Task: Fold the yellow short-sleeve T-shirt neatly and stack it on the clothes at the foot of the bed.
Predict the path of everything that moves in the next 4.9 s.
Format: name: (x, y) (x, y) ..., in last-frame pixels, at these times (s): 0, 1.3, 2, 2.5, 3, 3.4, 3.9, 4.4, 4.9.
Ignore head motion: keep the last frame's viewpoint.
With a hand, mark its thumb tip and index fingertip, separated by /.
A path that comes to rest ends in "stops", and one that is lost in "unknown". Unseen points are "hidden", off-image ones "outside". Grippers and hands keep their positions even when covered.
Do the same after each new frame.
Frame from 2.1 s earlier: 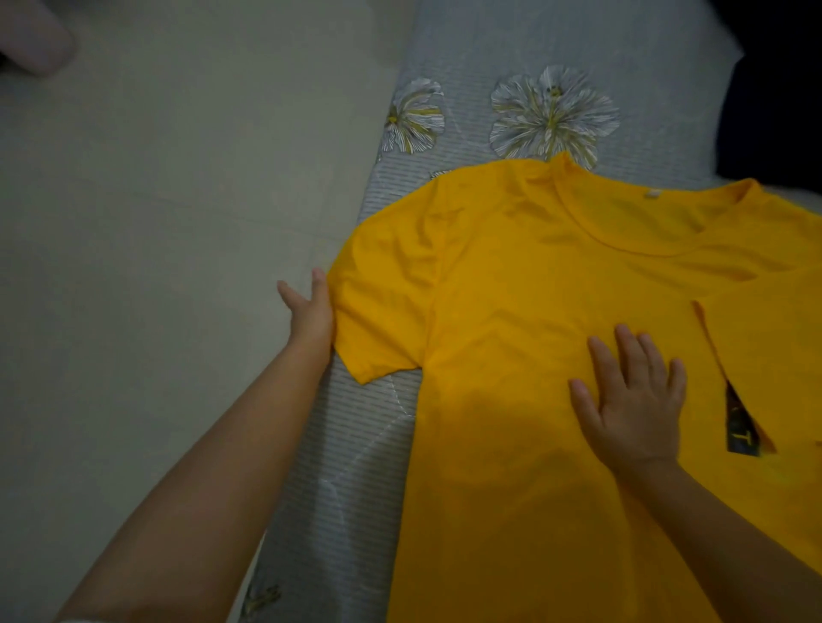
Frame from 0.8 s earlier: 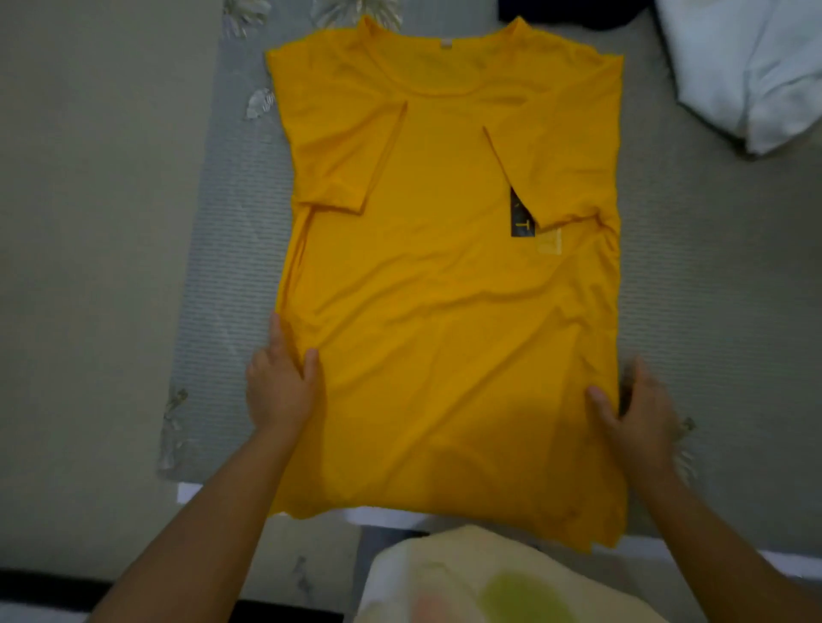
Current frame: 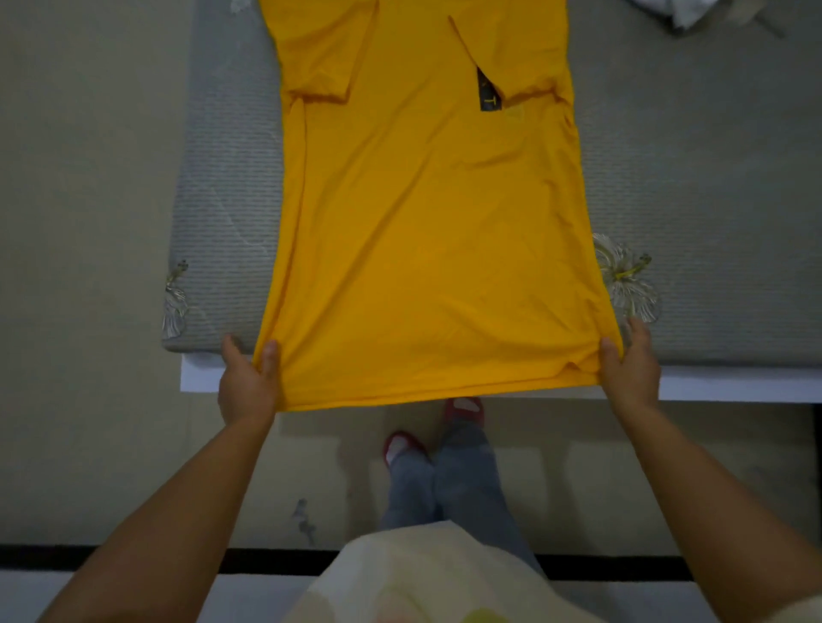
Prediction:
yellow short-sleeve T-shirt: (434, 206) (429, 52) (411, 43) (423, 44) (419, 28) (417, 35) (418, 40) (428, 132) (429, 121)
left hand: (268, 342)/(224, 333) outside (290, 1)/outside (281, 38)/(245, 20) (276, 114)/(240, 117) (241, 115)/(229, 120) (224, 116)/(207, 114) (229, 206)/(222, 200) (486, 132)/(500, 104)
right hand: (607, 339)/(632, 318) outside outside (597, 22)/(611, 34) (561, 75)/(577, 118) (554, 91)/(574, 100) (612, 96)/(624, 93) (619, 207)/(623, 223) (551, 216)/(593, 213)

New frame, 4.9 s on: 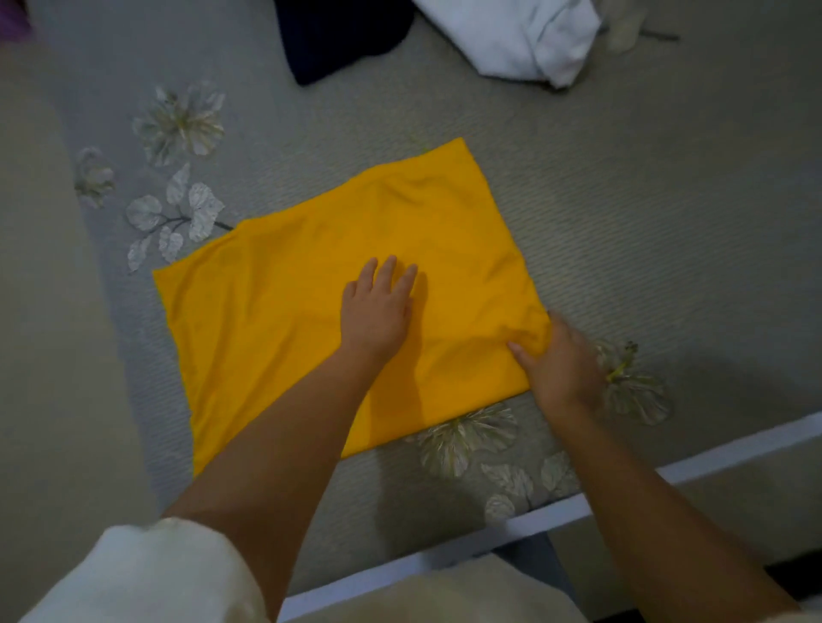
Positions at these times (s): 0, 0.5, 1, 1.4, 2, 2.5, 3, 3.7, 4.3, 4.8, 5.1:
yellow short-sleeve T-shirt: (347, 302) (394, 334) (370, 330) (315, 343) (308, 330) (287, 327) (337, 331) (396, 336) (571, 402) outside outside
left hand: (406, 290)/(410, 252) (477, 219)/(504, 184) (459, 230)/(461, 199) (311, 285)/(314, 237) (193, 314)/(193, 291) (186, 342)/(146, 308) (217, 350)/(161, 305) (298, 328)/(272, 265) (530, 387)/(500, 278) unknown
right hand: (510, 340)/(554, 311) (511, 343)/(536, 349) (510, 318)/(541, 299) (349, 379)/(375, 375) (197, 447)/(225, 432) (310, 391)/(352, 367) (408, 354)/(442, 310) (440, 365)/(479, 316) (695, 479)/(820, 419) unknown

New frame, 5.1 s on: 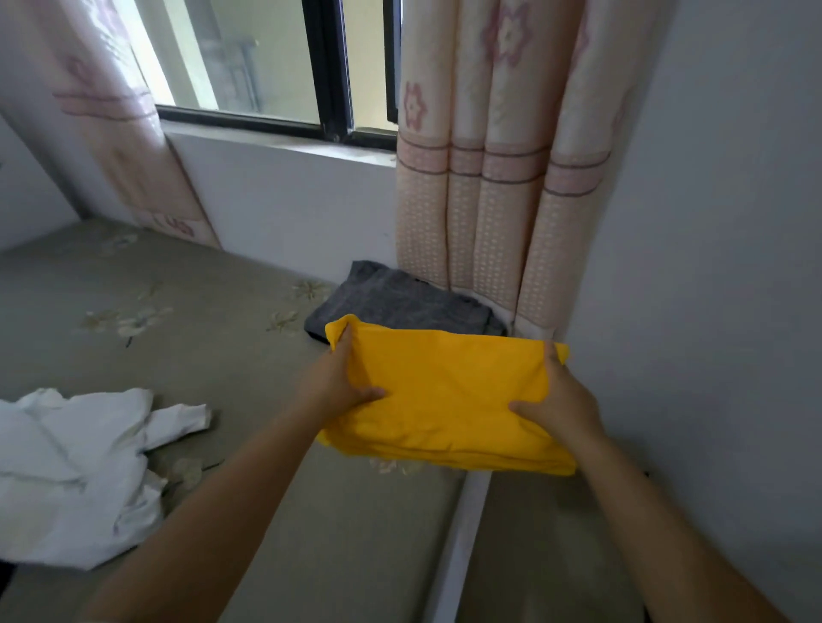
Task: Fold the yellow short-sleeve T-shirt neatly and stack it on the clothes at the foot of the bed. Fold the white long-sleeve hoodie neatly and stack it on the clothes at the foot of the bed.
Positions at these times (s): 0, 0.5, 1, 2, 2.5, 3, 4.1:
yellow short-sleeve T-shirt: (447, 396) (424, 361) (409, 325) (374, 305) stops
white long-sleeve sweatshirt: (74, 473) (74, 473) (74, 473) (74, 473) (74, 473) (74, 473) (140, 497)
left hand: (389, 388)/(344, 317) (372, 328)/(339, 287) (376, 282)/(357, 249) (341, 358)/(322, 345) outside outside outside
right hand: (503, 401)/(548, 335) (456, 331)/(481, 286) (446, 292)/(466, 265) (380, 348)/(374, 330) (253, 508)/(230, 471) (164, 535)/(157, 506) (188, 567)/(214, 551)

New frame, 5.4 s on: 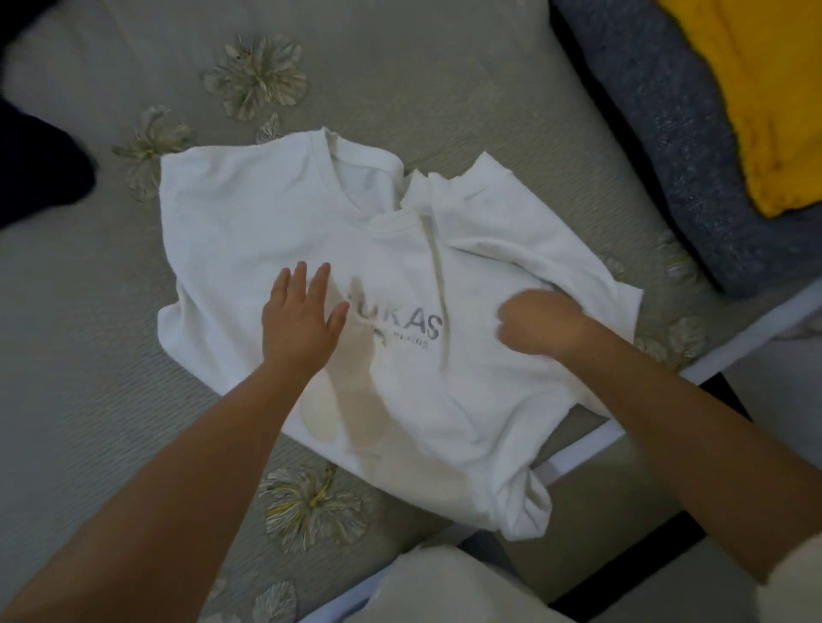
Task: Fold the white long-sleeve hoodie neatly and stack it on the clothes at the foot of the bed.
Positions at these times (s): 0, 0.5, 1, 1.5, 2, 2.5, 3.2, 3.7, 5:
white long-sleeve sweatshirt: (392, 328) (390, 346) (386, 339) (384, 323) (365, 297) outside hidden (90, 503) (149, 374)
left hand: (342, 300)/(319, 259) (319, 222)/(292, 182) (292, 148)/(283, 116) (235, 136)/(267, 90) outside unknown
right hand: (499, 318)/(498, 309) (491, 178)/(523, 158) (439, 208)/(464, 191) (440, 198)/(423, 159) (501, 195)/outside unknown

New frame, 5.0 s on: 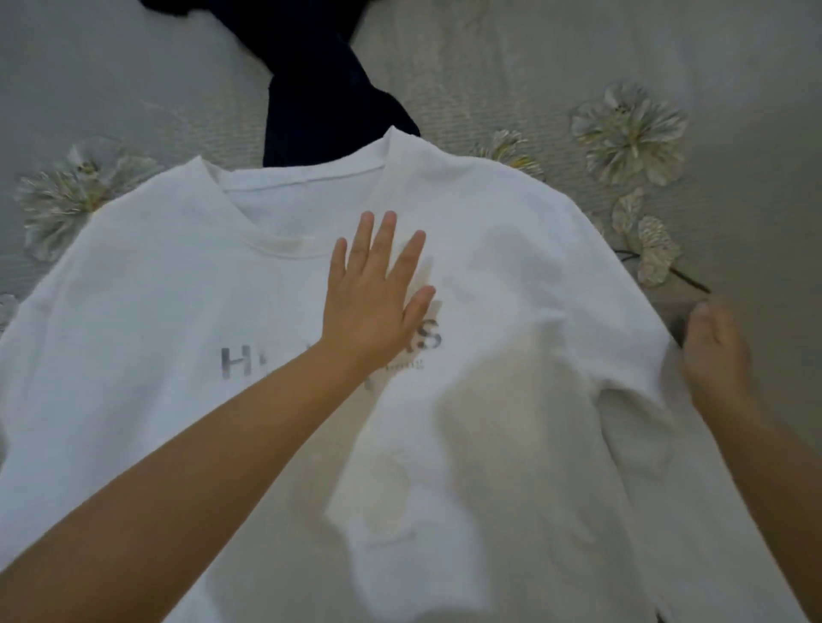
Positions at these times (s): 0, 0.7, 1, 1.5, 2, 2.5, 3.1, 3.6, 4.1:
white long-sleeve sweatshirt: (360, 411) (445, 414) (505, 348) (560, 353) (605, 334) (620, 344) (394, 504) (295, 477) (326, 442)
left hand: (429, 284)/(414, 226) (549, 353)/(503, 294) (671, 313)/(622, 251) (706, 345)/(639, 277) (777, 391)/(710, 306) (797, 397)/(722, 303) (337, 385)/(306, 363) (70, 486)/(63, 445) (184, 375)/(165, 328)
right hand: (692, 297)/(700, 296) (770, 331)/(803, 342) outside outside outside outside (537, 311)/(609, 214) (251, 477)/(229, 440) (453, 407)/(490, 371)

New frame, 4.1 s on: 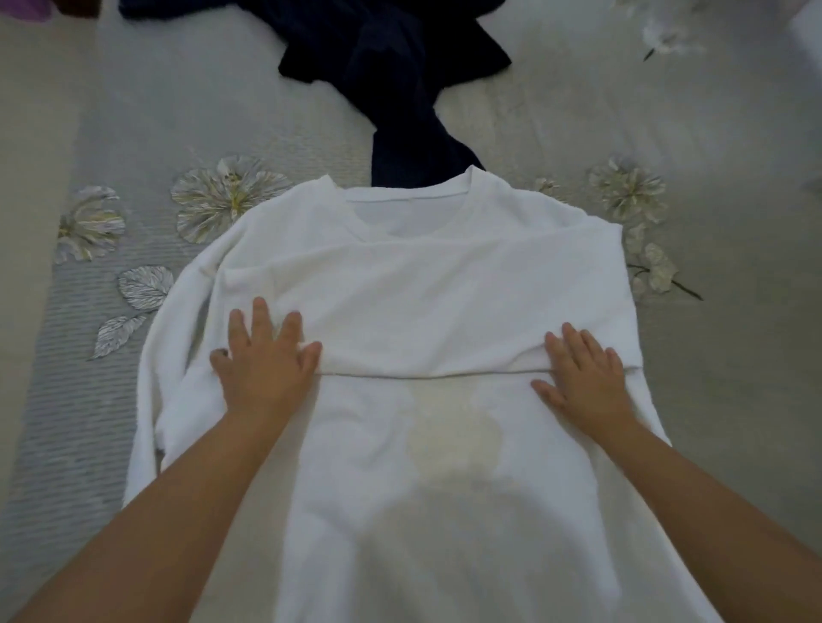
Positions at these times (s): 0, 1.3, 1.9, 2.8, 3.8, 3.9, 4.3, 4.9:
white long-sleeve sweatshirt: (424, 405) (461, 436) (438, 479) (513, 502) (471, 420) (474, 423) (467, 381) (449, 366)
left hand: (316, 336)/(296, 301) (404, 418)/(366, 370) outside (369, 287)/(321, 234) (361, 344)/(338, 309) (352, 330)/(335, 291) (316, 264)/(284, 239) (276, 255)/(263, 212)
right hand: (528, 375)/(547, 354) (590, 413)/(581, 365) (422, 518)/(425, 473) (529, 502)/(535, 433) (560, 357)/(569, 332) (596, 329)/(605, 305) (577, 289)/(596, 287) (533, 253)/(548, 231)

